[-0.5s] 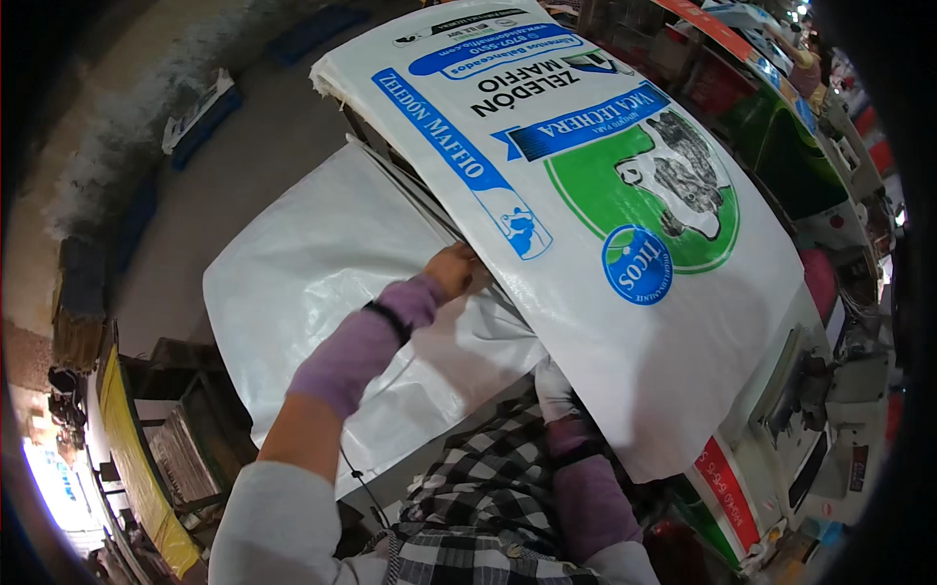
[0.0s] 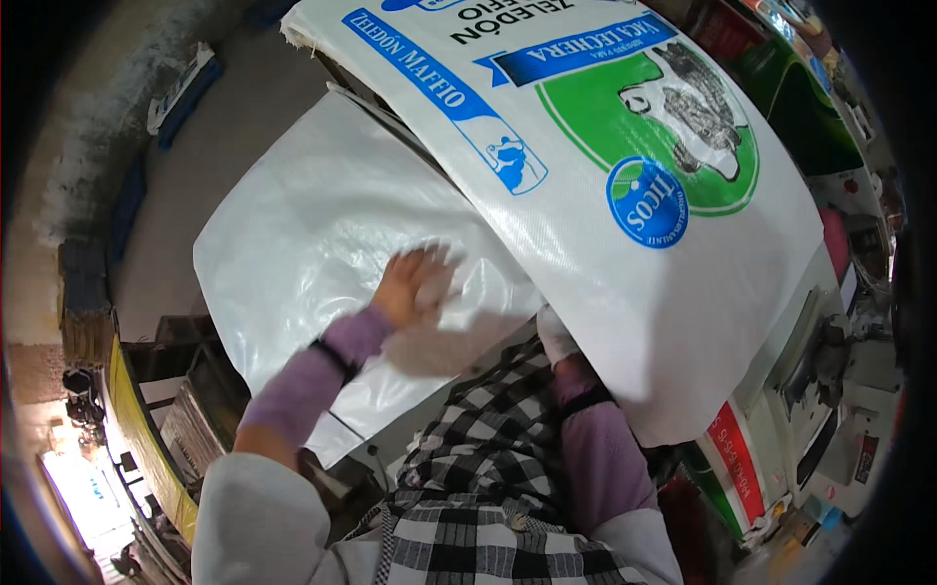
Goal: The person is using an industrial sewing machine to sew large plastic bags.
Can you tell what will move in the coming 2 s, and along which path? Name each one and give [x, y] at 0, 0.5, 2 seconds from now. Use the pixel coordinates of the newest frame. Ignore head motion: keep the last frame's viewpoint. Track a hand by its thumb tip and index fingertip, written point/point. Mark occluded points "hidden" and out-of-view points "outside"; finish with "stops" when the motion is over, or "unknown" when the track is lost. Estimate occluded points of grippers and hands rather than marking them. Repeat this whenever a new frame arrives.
plain white plastic bag: [356, 271] [355, 277] [415, 337]
left hand: [442, 305]/[447, 257] [341, 448]/[313, 413] [663, 374]/[680, 359]
right hand: [557, 291]/[564, 279] [548, 284]/[563, 271] [567, 454]/[572, 433]

